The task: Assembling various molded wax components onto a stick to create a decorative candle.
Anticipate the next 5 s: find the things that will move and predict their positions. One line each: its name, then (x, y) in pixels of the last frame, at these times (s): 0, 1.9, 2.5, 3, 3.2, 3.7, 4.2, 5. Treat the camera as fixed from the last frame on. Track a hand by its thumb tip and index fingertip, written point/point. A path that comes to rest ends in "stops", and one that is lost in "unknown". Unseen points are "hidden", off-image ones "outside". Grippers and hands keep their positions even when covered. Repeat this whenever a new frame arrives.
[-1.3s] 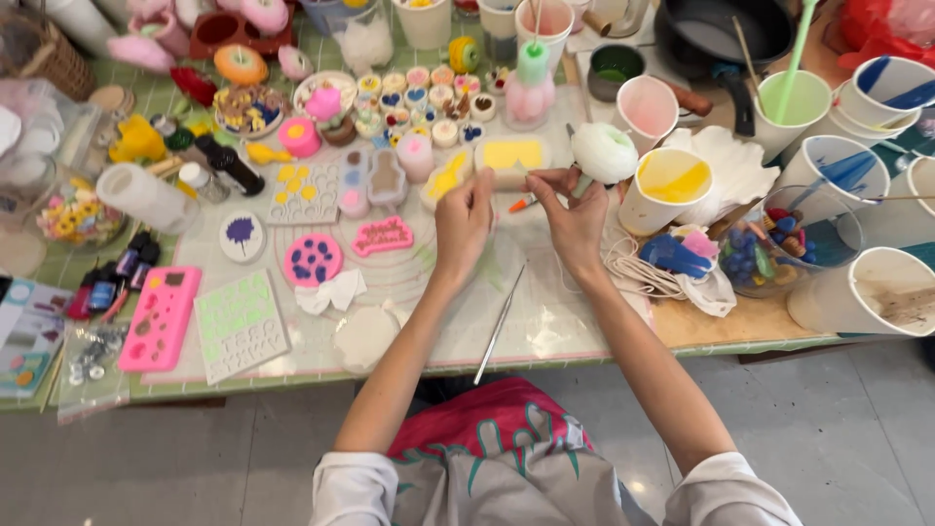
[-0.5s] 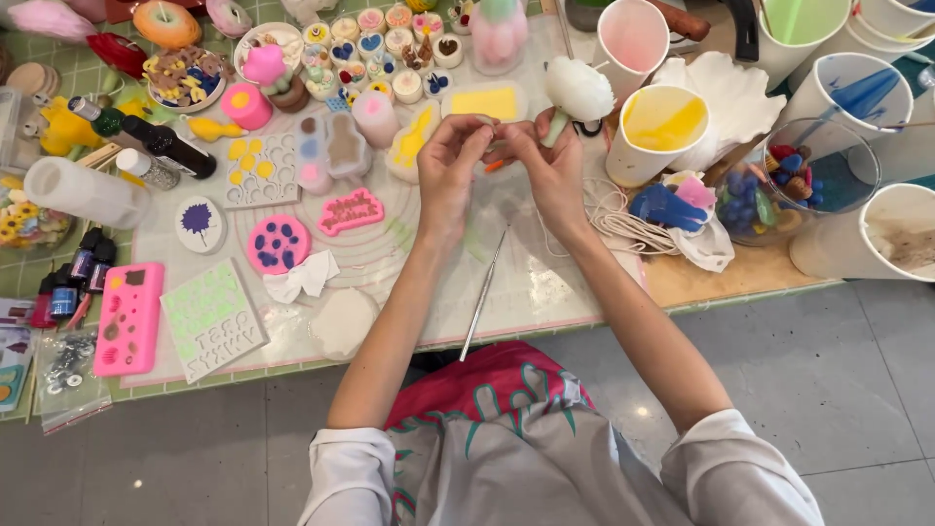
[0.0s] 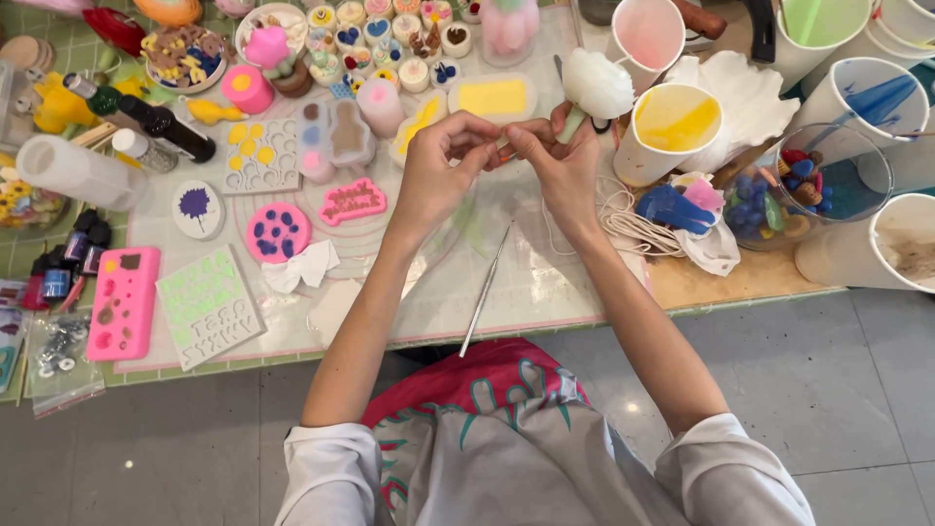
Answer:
white wax flower on a green stem: (596, 86) (582, 92) (584, 104) (574, 93) (566, 89) (532, 99) stops
thin pale green wax leaf: (500, 137) hidden hidden hidden hidden (511, 106) (518, 120) hidden
left hand: (489, 148)/(496, 136) outside outside outside outside (525, 90)/(523, 77) (506, 108)/(502, 102) (516, 116)/(499, 78)
right hand: (518, 131)/(551, 126) (549, 112)/(530, 126) (548, 115)/(528, 130) (561, 114)/(529, 122) (565, 113)/(535, 130) (523, 123)/(509, 148) (512, 132)/(518, 161) (510, 135)/(514, 166)

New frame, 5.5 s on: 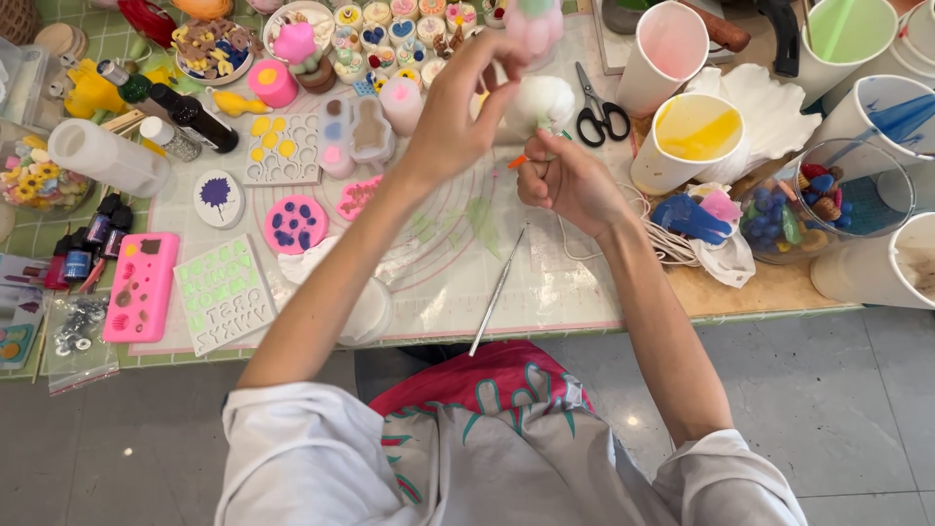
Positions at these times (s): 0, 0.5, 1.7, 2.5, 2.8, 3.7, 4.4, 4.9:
white wax flower on a green stem: (539, 105) (539, 108) (530, 115) (530, 118) (529, 124) (519, 130) stops
left hand: (519, 109)/(520, 89) (505, 159)/(544, 126) (483, 183)/(510, 157) (480, 194)/(483, 168) (476, 188)/(501, 166) (471, 183)/(485, 162) (475, 188)/(474, 171) (479, 189)/(490, 170)
right hand: (548, 127)/(543, 160) (543, 140)/(540, 178) (546, 148)/(543, 177) (549, 155)/(548, 180) (531, 162)/(534, 199) (519, 168)/(520, 190) (523, 161)/(521, 184) (524, 162)/(525, 185)

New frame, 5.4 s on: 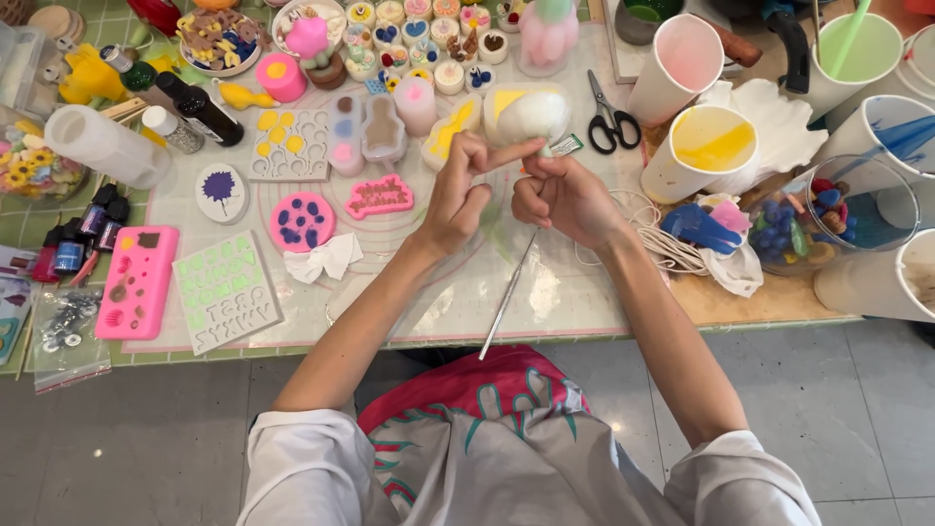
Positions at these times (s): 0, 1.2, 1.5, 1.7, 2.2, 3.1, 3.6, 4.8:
white wax flower on a green stem: (535, 118) (540, 122) (535, 126) (539, 125) (532, 131) (555, 116) (563, 112) (567, 111)
left hand: (481, 192)/(477, 168) (492, 193)/(513, 173) (493, 192)/(493, 189) (495, 185)/(509, 175) (501, 190)/(504, 187) (494, 194)/(491, 183) (503, 192)/(501, 186) (506, 168)/(508, 152)
right hand: (544, 156)/(538, 189) (542, 163)/(543, 203) (536, 167)/(523, 195) (537, 168)/(523, 186) (533, 174)/(524, 197) (539, 156)/(515, 160) (540, 156)/(524, 146) (546, 154)/(519, 127)

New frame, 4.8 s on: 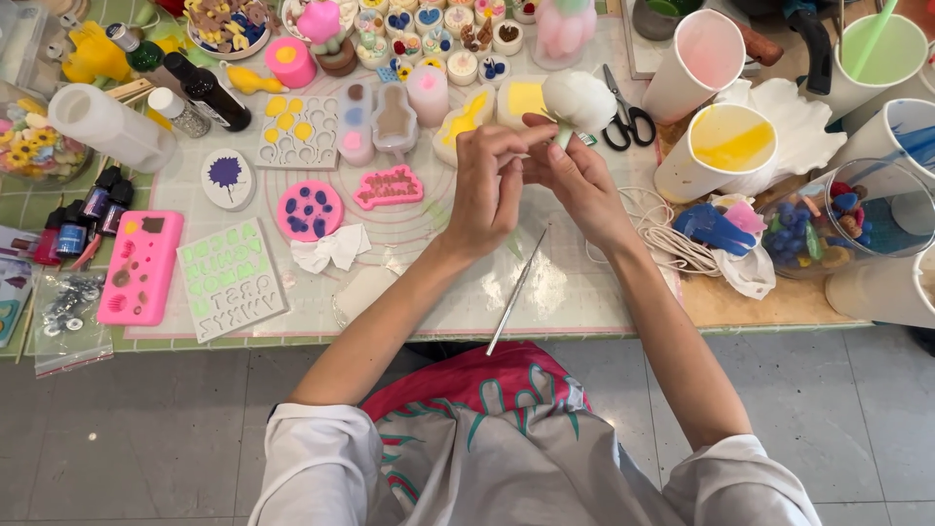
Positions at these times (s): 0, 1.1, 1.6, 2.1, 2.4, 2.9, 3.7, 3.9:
white wax flower on a green stem: (579, 104) (586, 110) (583, 112) (581, 110) (566, 117) (563, 118) (593, 103) (586, 103)
left hand: (516, 160)/(519, 144) (510, 172)/(502, 163) (506, 171)/(498, 162) (508, 181)/(508, 174) (505, 183)/(504, 178) (500, 178)/(497, 176) (493, 236)/(512, 235) (486, 238)/(504, 239)
right hand: (556, 147)/(528, 119) (560, 151)/(524, 116) (553, 155)/(525, 114) (556, 152)/(528, 118) (547, 161)/(518, 141) (546, 160)/(518, 134) (564, 132)/(556, 128) (559, 133)/(550, 130)

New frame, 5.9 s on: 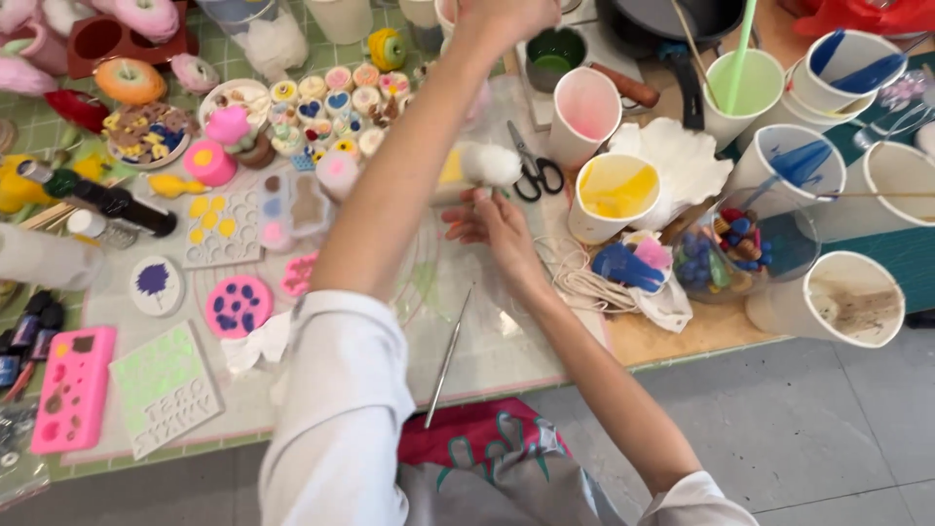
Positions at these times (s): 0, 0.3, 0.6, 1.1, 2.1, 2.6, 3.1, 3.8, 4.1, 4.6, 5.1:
white wax flower on a green stem: (489, 165) (510, 164) (519, 167) (513, 155) (470, 147) (474, 150) (458, 146) (455, 150) (456, 152) (451, 154) (468, 145)
left hand: (560, 14)/(551, 16) (552, 15)/(560, 11) (546, 20)/(552, 23) (550, 17)/(541, 17) (447, 162)/(442, 156) (451, 151)/(454, 136) (429, 207)/(463, 164) (409, 217)/(439, 190) (420, 211)/(435, 199) (410, 220)/(429, 198) (424, 231)/(428, 214)
right hand: (483, 192)/(465, 201) (484, 190)/(472, 207) (497, 188)/(479, 204) (499, 187)/(480, 174) (469, 180)/(443, 188) (470, 179)/(464, 199) (477, 179)/(461, 197) (475, 184)/(455, 200) (471, 189)/(451, 205) (467, 195)/(446, 207) (475, 186)/(440, 173)

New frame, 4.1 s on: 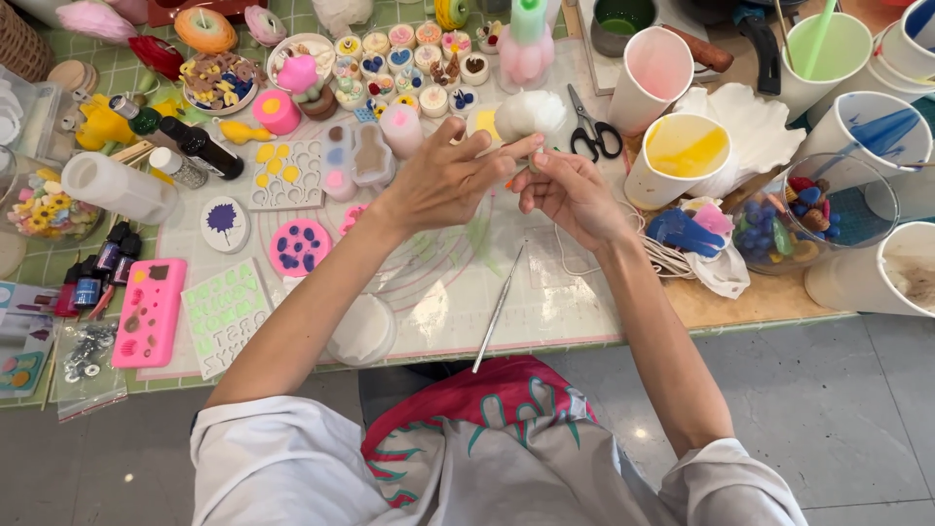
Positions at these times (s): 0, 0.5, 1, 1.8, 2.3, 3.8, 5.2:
white wax flower on a green stem: (530, 117) (526, 119) (544, 110) (565, 106) (567, 108) (550, 113) (570, 127)
left hand: (491, 174)/(510, 160) (481, 181)/(505, 158) (494, 193)/(503, 174) (510, 194)/(500, 176) (508, 198)/(493, 179) (500, 199)/(496, 184) (532, 179)/(522, 172)
right hand: (542, 155)/(520, 171) (538, 160)/(515, 172) (549, 150)/(512, 138) (550, 147)/(523, 120) (550, 149)/(523, 120) (540, 157)/(511, 137) (552, 147)/(518, 144)

